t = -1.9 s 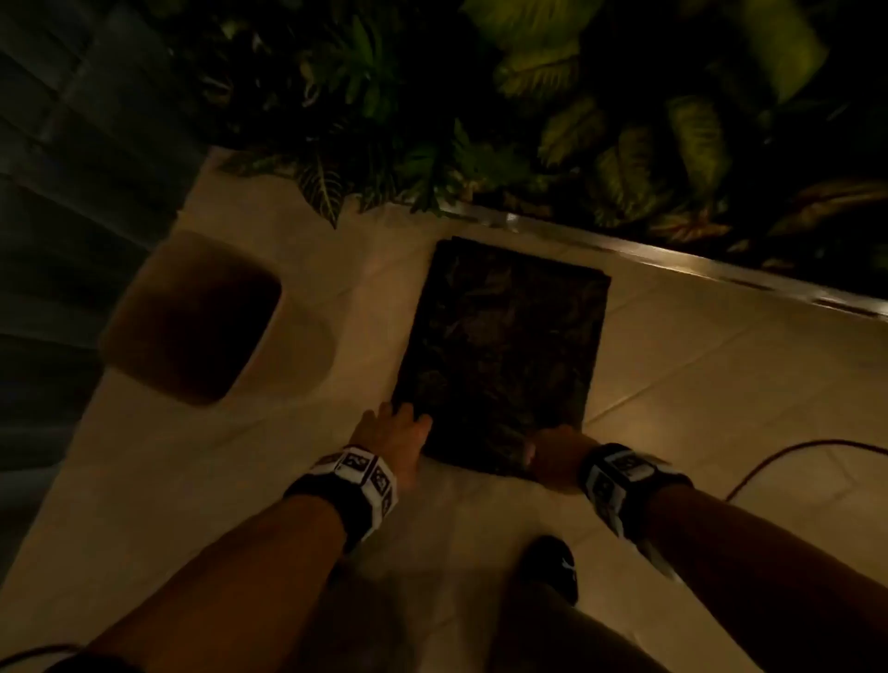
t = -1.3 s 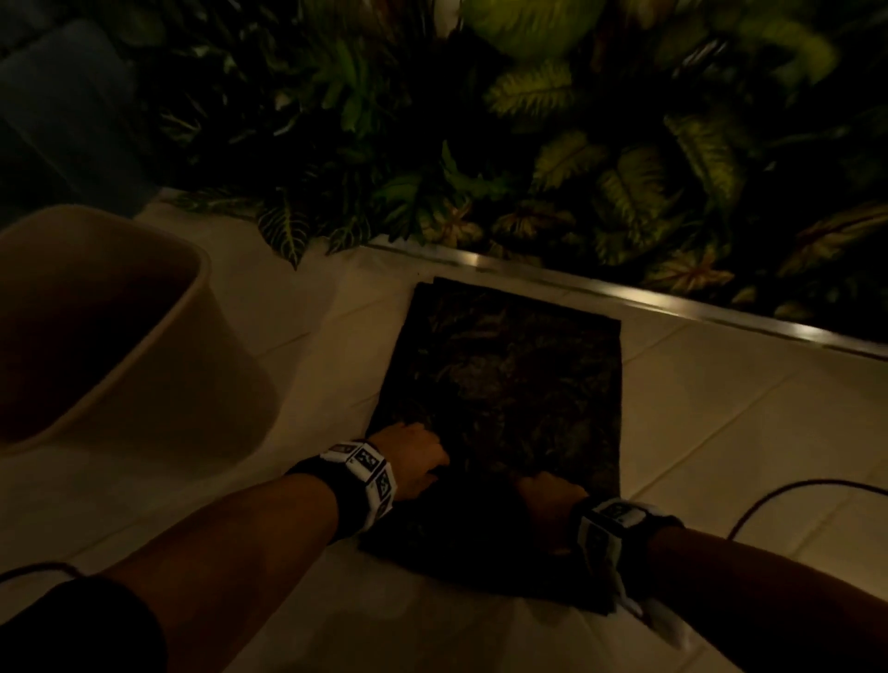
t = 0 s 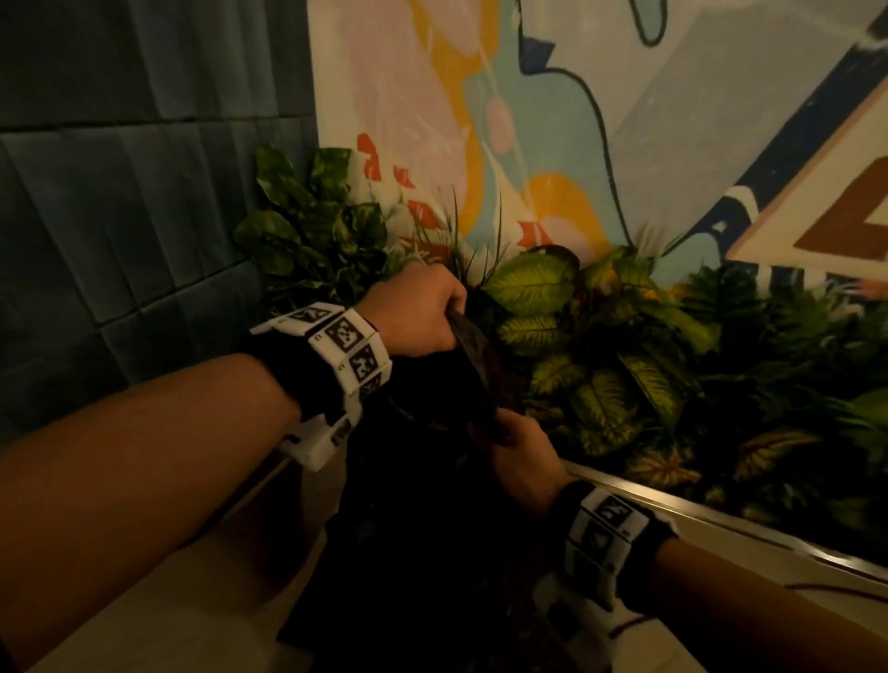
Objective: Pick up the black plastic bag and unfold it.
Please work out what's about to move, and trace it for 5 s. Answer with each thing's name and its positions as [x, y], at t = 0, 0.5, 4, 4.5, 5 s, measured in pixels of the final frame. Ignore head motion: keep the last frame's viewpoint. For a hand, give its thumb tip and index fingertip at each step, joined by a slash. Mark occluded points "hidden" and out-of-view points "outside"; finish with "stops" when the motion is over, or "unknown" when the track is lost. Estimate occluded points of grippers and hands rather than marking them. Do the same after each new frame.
black plastic bag: [423, 506] [439, 475] [408, 441] [351, 453] [324, 384]
left hand: [456, 332]/[455, 331] [279, 280]/[285, 270] [387, 419]/[404, 324] [219, 285]/[242, 304] [253, 369]/[267, 337]
right hand: [465, 432]/[463, 433] [516, 388]/[527, 387] unknown

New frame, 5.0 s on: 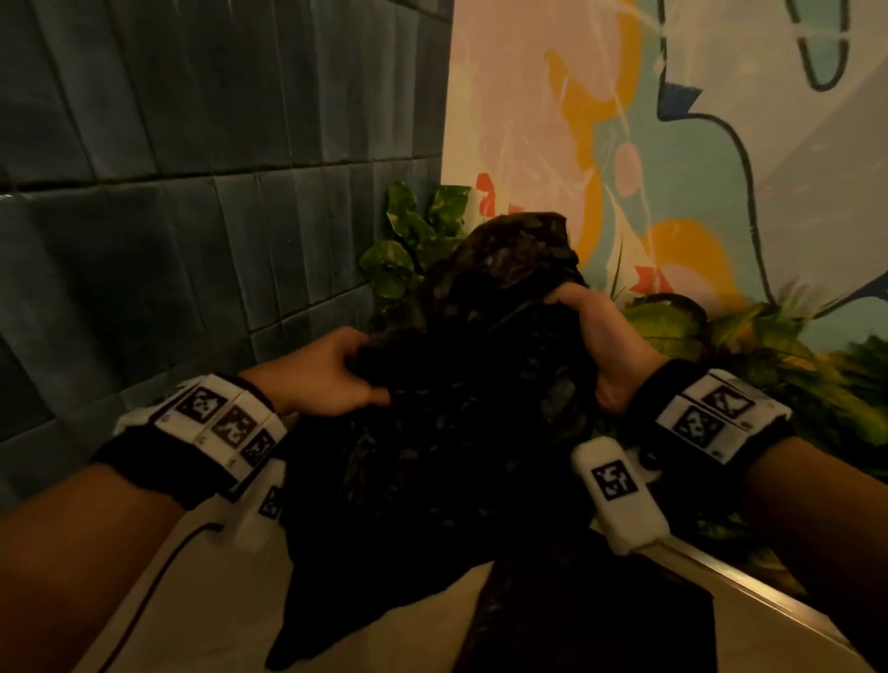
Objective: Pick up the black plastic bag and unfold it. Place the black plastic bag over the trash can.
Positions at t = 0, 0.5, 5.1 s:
black plastic bag: [451, 423] [416, 421] [347, 552]
left hand: [399, 403]/[415, 375] [286, 328]/[302, 328] [341, 493]/[339, 492]
right hand: [530, 302]/[506, 307] [557, 380]/[555, 386] [416, 492]/[415, 503]

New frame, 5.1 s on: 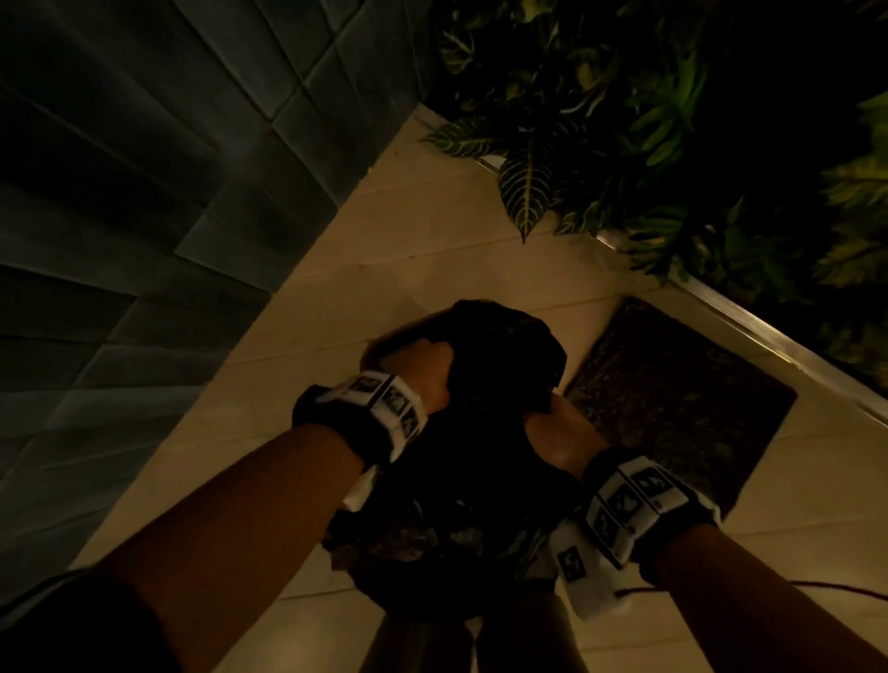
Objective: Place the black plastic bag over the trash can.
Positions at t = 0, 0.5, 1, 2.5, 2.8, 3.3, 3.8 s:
black plastic bag: [465, 458] [437, 407] [449, 356] [459, 412] [463, 423] [477, 382] [469, 384]
left hand: [448, 393]/[443, 374] [466, 430]/[474, 413] [469, 391]/[454, 379] [408, 444]/[359, 403] [379, 454]/[370, 430] [378, 437]/[356, 431] [386, 480]/[380, 476]
right hand: [529, 411]/[525, 403] [539, 396]/[535, 384] [548, 387]/[547, 365] [533, 432]/[566, 394] [585, 441]/[585, 411] [571, 448]/[585, 429] [543, 448]/[561, 440]

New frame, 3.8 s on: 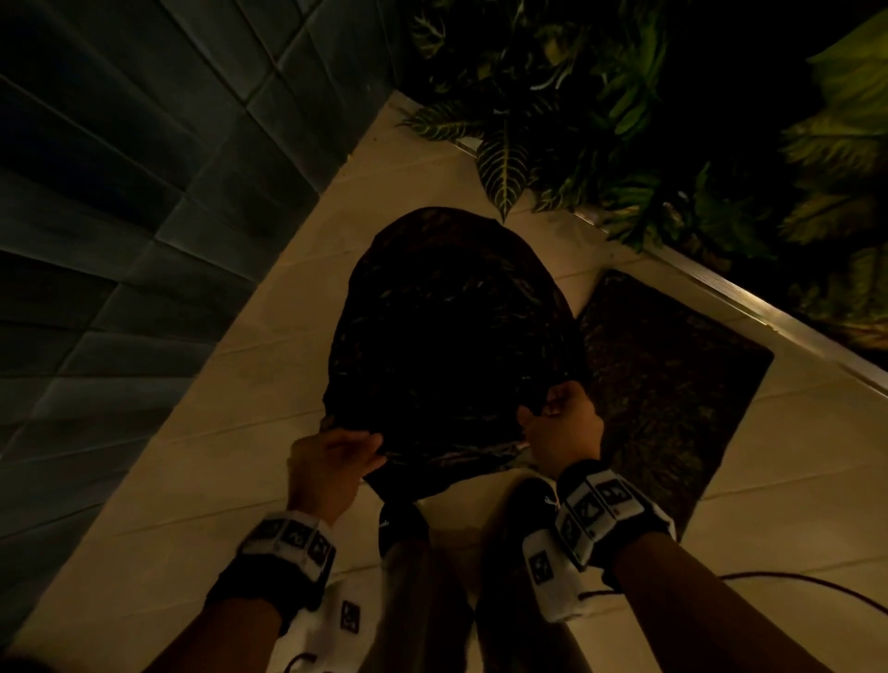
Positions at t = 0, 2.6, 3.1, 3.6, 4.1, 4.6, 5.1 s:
black plastic bag: [452, 350] [437, 371] [428, 373] [441, 363] [419, 389] [425, 376] [415, 380]
left hand: [375, 447]/[369, 443] [466, 380]/[461, 380] [425, 427]/[431, 422] [431, 326]/[431, 325] [378, 380]/[384, 366] [363, 344]/[379, 335] [374, 333]/[380, 325]
right hand: [526, 408]/[544, 400] [491, 432]/[529, 414] [497, 371]/[512, 386] [487, 314]/[508, 293] [463, 382]/[458, 373] [494, 335]/[479, 328] [443, 381]/[446, 352]

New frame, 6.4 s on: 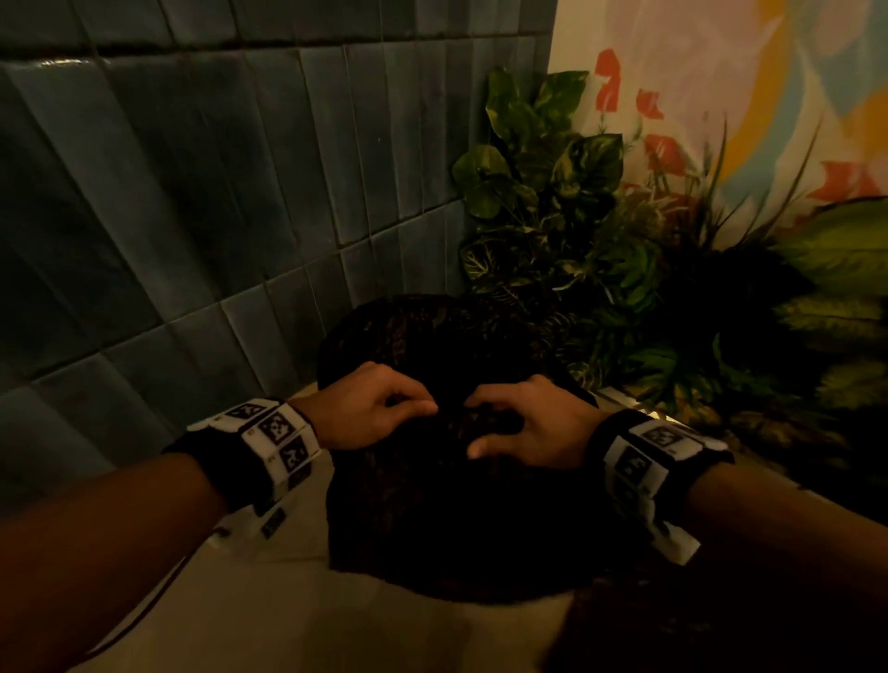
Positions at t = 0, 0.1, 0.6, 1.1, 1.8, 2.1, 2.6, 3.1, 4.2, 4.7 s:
black plastic bag: [455, 444] [452, 438] [448, 413] [450, 404] [462, 410] [463, 402] [469, 410] [484, 383] [489, 374] [487, 369]
left hand: [432, 408]/[441, 414] [428, 399]/[427, 408] [403, 439]/[398, 438] [415, 451]/[438, 416] [391, 438]/[417, 397] [409, 433]/[422, 413] [391, 420]/[419, 375] [419, 425]/[417, 376] [424, 417]/[429, 393] [434, 400]/[447, 385]
right hand: [467, 443]/[461, 411] [466, 420]/[461, 400] [467, 456]/[468, 431] [518, 435]/[509, 406] [565, 399]/[542, 387] [560, 388]/[513, 373] [560, 427]/[525, 413] [541, 445]/[516, 415] [494, 453]/[505, 418] [474, 433]/[481, 427]

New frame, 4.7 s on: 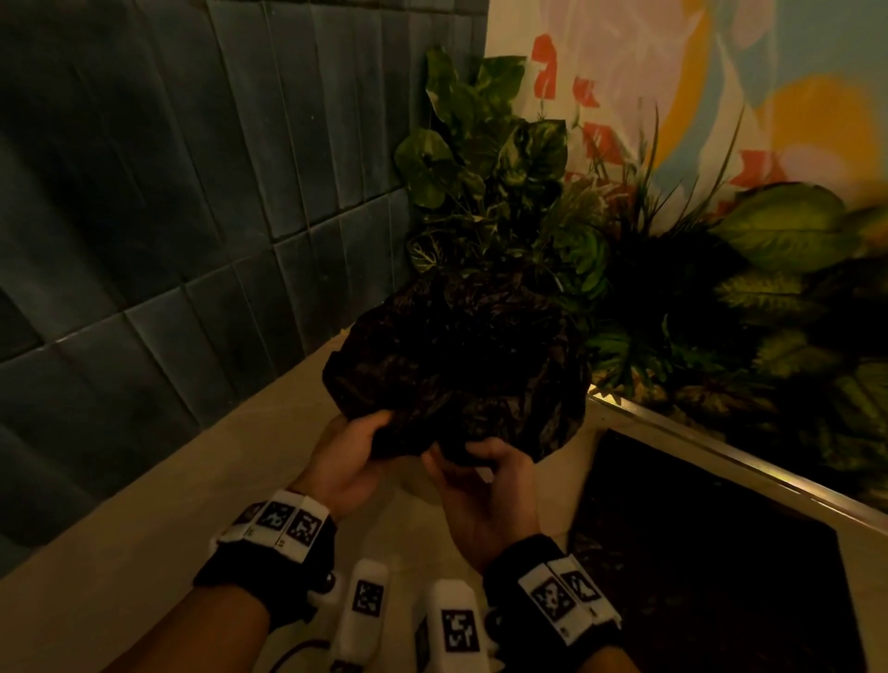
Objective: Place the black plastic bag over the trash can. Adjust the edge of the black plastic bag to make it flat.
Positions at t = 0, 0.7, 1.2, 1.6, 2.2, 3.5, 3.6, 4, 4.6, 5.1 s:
black plastic bag: [461, 368] [463, 358] [469, 346] [462, 349] [447, 353] [440, 330] [441, 328] [446, 315] [444, 329] [427, 385]
left hand: [403, 407]/[416, 389] [406, 406]/[425, 394] [420, 423]/[404, 407] [443, 435]/[458, 396] [407, 412]/[422, 417] [385, 397]/[378, 362] [389, 369]/[384, 352] [405, 335]/[394, 341] [413, 371]/[406, 358] [387, 430]/[378, 405]
right hand: [454, 440]/[462, 434] [463, 442]/[465, 421] [461, 402]/[482, 408] [476, 419]/[477, 399] [462, 440]/[473, 420] [483, 387]/[507, 366] [464, 386]/[490, 359] [472, 375]/[487, 364] [482, 399]/[503, 381] [473, 469]/[484, 434]

